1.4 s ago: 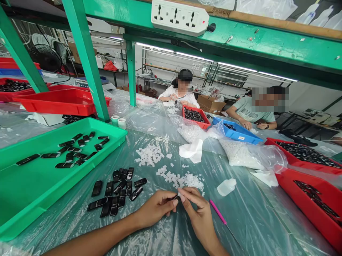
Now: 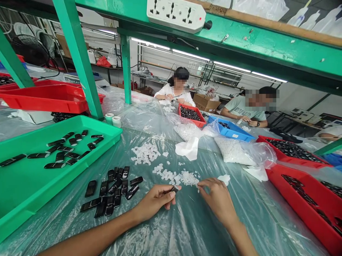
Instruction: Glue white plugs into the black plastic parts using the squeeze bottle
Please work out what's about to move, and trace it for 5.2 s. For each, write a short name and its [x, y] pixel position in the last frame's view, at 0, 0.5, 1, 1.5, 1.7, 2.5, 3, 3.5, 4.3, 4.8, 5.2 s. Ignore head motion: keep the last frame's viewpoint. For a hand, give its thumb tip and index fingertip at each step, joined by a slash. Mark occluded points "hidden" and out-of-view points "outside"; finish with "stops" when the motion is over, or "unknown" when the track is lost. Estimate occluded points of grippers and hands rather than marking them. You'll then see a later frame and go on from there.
black plastic part: [173, 190] [173, 191] [174, 195] [174, 197] [174, 197] [173, 194] [174, 198] [173, 199] [171, 192] [172, 198] [133, 160]
small white plug: hidden hidden [186, 188] [180, 195] [179, 194] hidden hidden hidden hidden hidden hidden
left hand: [177, 191]/[182, 199] [178, 193]/[183, 201] [179, 199]/[186, 195] [179, 200]/[181, 211] [179, 200]/[181, 210] [179, 198]/[181, 207] [171, 184]/[181, 203] [176, 196]/[180, 206] [166, 195]/[178, 175] [171, 204]/[185, 196] [138, 162]/[141, 163]
right hand: [200, 186]/[196, 188] [200, 189]/[197, 195] [188, 189]/[187, 189] [184, 194]/[182, 190] [183, 195]/[179, 189] [180, 199]/[176, 189] [181, 195]/[179, 190] [179, 197]/[176, 192] [174, 204]/[173, 200] [175, 210]/[174, 208] [183, 208]/[178, 204]

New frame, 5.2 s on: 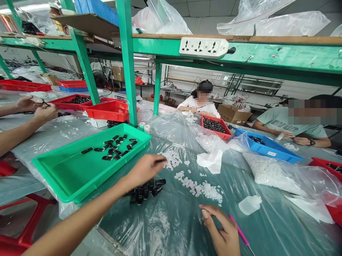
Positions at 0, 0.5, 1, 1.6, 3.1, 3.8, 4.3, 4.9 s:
black plastic part: [160, 161] [123, 145] stops
black plastic part: [157, 190] [157, 190] [157, 190] [158, 189] [219, 190] [222, 189] [208, 196] [206, 194]
left hand: [167, 163]/[167, 164] [148, 169]/[153, 164] [152, 182]/[157, 183] [161, 192]/[158, 190] [203, 180]/[209, 189] [202, 186]/[204, 193] [208, 195]/[209, 206] [203, 194]/[207, 187]
right hand: [204, 213]/[199, 209] [196, 218]/[191, 214] [196, 217]/[190, 215] [195, 218]/[190, 215] [221, 196]/[221, 191] [226, 196]/[228, 193] [208, 204]/[210, 208] [211, 202]/[211, 202]

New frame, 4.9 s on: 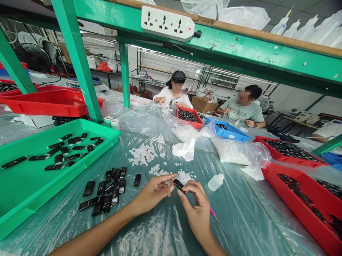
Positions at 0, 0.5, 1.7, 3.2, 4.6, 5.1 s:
black plastic part: [179, 185] [173, 195] [172, 193] [169, 189] [169, 193] [169, 192]
translucent squeeze bottle: [215, 182] [215, 182] [211, 176] [191, 189] [192, 193] [192, 193]
left hand: [175, 186]/[179, 178] [178, 199]/[180, 201] [175, 200]/[177, 195] [172, 194]/[175, 190] [172, 197]/[176, 195] [174, 197]/[174, 193]
right hand: [183, 192]/[183, 192] [177, 198]/[171, 189] [209, 178]/[208, 173] [190, 186]/[189, 186] [189, 192]/[189, 189] [190, 192]/[190, 190]

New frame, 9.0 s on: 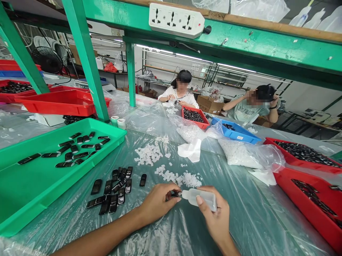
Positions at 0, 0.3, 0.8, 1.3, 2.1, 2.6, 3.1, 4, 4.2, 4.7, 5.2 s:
right hand: [198, 197]/[198, 194] [197, 197]/[197, 194] [196, 198]/[196, 195] [198, 197]/[198, 194] [195, 200]/[197, 195] [196, 198]/[197, 195] [194, 198]/[196, 195] [194, 203]/[197, 198] stops

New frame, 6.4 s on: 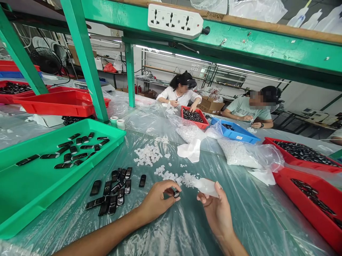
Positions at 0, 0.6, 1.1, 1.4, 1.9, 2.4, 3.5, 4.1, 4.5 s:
translucent squeeze bottle: [207, 188] [204, 192] [201, 195] [201, 196] [205, 187] [212, 175] [198, 190] stops
left hand: [180, 197]/[182, 193] [180, 196]/[180, 190] [180, 197]/[179, 193] [180, 198]/[179, 194] [180, 197]/[181, 191] [180, 198]/[182, 195] [177, 189]/[183, 185] [175, 189]/[184, 185] [177, 192]/[184, 187]
right hand: [216, 182]/[205, 182] [205, 185]/[198, 187] [199, 192]/[198, 189] [198, 194]/[198, 192] [210, 183]/[201, 181] [212, 179]/[210, 170] [198, 189]/[196, 187] [193, 192]/[195, 188] [194, 192]/[194, 189]

